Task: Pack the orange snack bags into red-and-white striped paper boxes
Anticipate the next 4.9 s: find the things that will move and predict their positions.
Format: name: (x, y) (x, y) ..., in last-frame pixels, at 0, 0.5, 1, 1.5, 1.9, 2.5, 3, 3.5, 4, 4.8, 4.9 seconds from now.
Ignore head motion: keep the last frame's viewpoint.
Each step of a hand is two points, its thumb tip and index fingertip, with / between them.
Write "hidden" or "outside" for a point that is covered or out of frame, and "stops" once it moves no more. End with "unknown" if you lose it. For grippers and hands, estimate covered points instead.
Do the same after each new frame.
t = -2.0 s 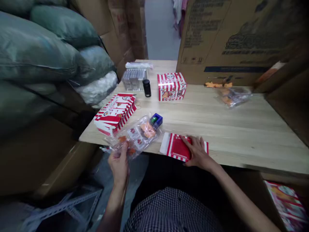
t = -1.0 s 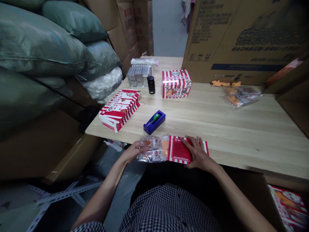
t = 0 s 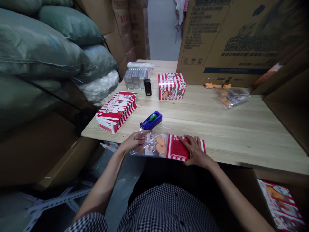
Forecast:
clear plastic pack of orange snacks: (151, 146) (160, 146) (161, 146) (162, 146) (160, 143) hidden hidden hidden hidden hidden hidden
red-and-white striped paper box: (185, 148) (184, 151) (191, 158) (179, 161) (172, 167) (198, 163) (200, 154) (207, 158) (201, 148) (209, 151) (201, 148)
left hand: (146, 142)/(151, 132) (167, 143)/(165, 136) unknown
right hand: (185, 162)/(179, 138) (185, 166)/(180, 139) (186, 180)/(195, 146) (175, 182)/(183, 146) (170, 180)/(189, 146) (207, 145)/(204, 139) (203, 132)/(200, 129) (215, 138)/(211, 131) (216, 131)/(213, 126) (221, 131)/(220, 128) (222, 131)/(221, 130)

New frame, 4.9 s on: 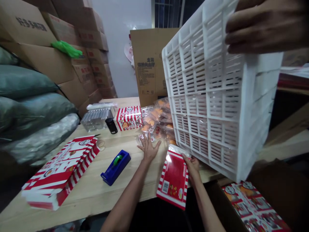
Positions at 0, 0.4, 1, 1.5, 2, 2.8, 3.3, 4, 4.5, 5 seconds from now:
red-and-white striped paper box: (174, 179) (174, 180) (173, 179) (172, 179) (173, 176) (174, 173) (174, 177) (187, 179) (182, 160) (176, 150)
left hand: (159, 141)/(148, 132) (164, 124)/(157, 116) unknown
right hand: (183, 154)/(184, 151) (185, 162)/(190, 157) (184, 158)/(188, 155) (184, 158)/(190, 155) unknown

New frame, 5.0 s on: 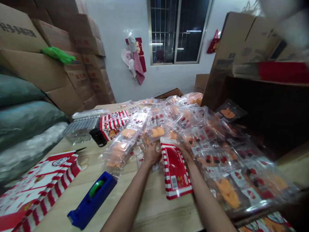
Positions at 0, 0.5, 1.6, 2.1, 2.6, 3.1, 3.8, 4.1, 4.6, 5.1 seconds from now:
red-and-white striped paper box: (176, 169) (165, 173) outside outside outside outside outside outside outside outside
left hand: (160, 148)/(157, 140) (149, 167)/(155, 158) (131, 217)/(136, 198) outside outside outside outside outside outside outside
right hand: (173, 141)/(173, 139) (166, 148)/(166, 146) outside outside outside outside outside outside outside outside

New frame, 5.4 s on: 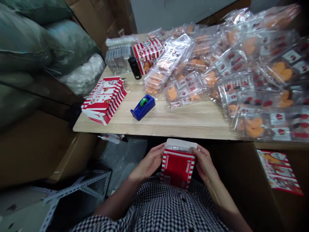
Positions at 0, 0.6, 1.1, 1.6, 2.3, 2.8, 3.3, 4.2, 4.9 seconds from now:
left hand: (166, 147)/(172, 146) (165, 147)/(163, 146) (168, 150)/(167, 147) (172, 154)/(178, 148) (170, 155)/(178, 151) (174, 153)/(177, 151) (173, 154)/(179, 146) (166, 153)/(174, 148) (171, 152)/(179, 146)
right hand: (188, 147)/(188, 146) (194, 146)/(186, 145) (194, 152)/(191, 148) (190, 152)/(187, 147) (193, 158)/(186, 155) (185, 154)/(184, 153) (188, 153)/(187, 152) (190, 155)/(184, 149) (187, 154)/(180, 148)

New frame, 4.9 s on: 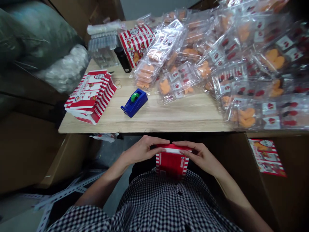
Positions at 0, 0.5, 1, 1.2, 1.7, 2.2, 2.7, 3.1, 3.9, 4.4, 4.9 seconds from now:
left hand: (165, 149)/(173, 143) (166, 146)/(174, 143) (163, 151)/(175, 148) (162, 151)/(173, 147) (160, 152)/(170, 148) (166, 153)/(168, 150) (162, 151)/(167, 148) (159, 158)/(168, 152) (161, 156)/(167, 149) (170, 150)/(172, 148) (181, 148)/(182, 150)
right hand: (181, 150)/(174, 144) (177, 146)/(172, 144) (178, 151)/(172, 148) (179, 152)/(172, 149) (176, 151)/(171, 149) (170, 152)/(173, 152) (172, 150)/(170, 149) (179, 155)/(175, 153) (185, 156)/(175, 150) (177, 150)/(171, 146) (179, 155)/(178, 141)

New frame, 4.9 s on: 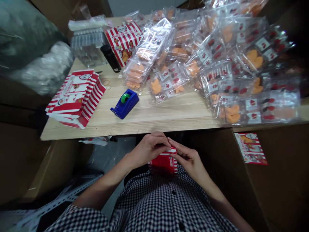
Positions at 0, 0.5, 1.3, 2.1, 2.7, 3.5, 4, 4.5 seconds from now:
red-and-white striped paper box: (164, 161) (165, 162) (166, 157) (163, 161) (167, 162) (165, 160) (174, 143) (175, 141)
left hand: (172, 148)/(174, 150) (171, 152)/(176, 152) (154, 144)/(161, 143) (153, 151)/(159, 146) (118, 119)/(113, 108) (114, 115)/(114, 118) (139, 135)/(140, 131) (174, 140)/(159, 126)
right hand: (172, 154)/(170, 141) (175, 153)/(170, 143) (170, 153)/(163, 144) (171, 152)/(164, 148) (177, 150)/(172, 148) (173, 154)/(170, 153) (183, 149)/(178, 148) (182, 150)/(178, 141)

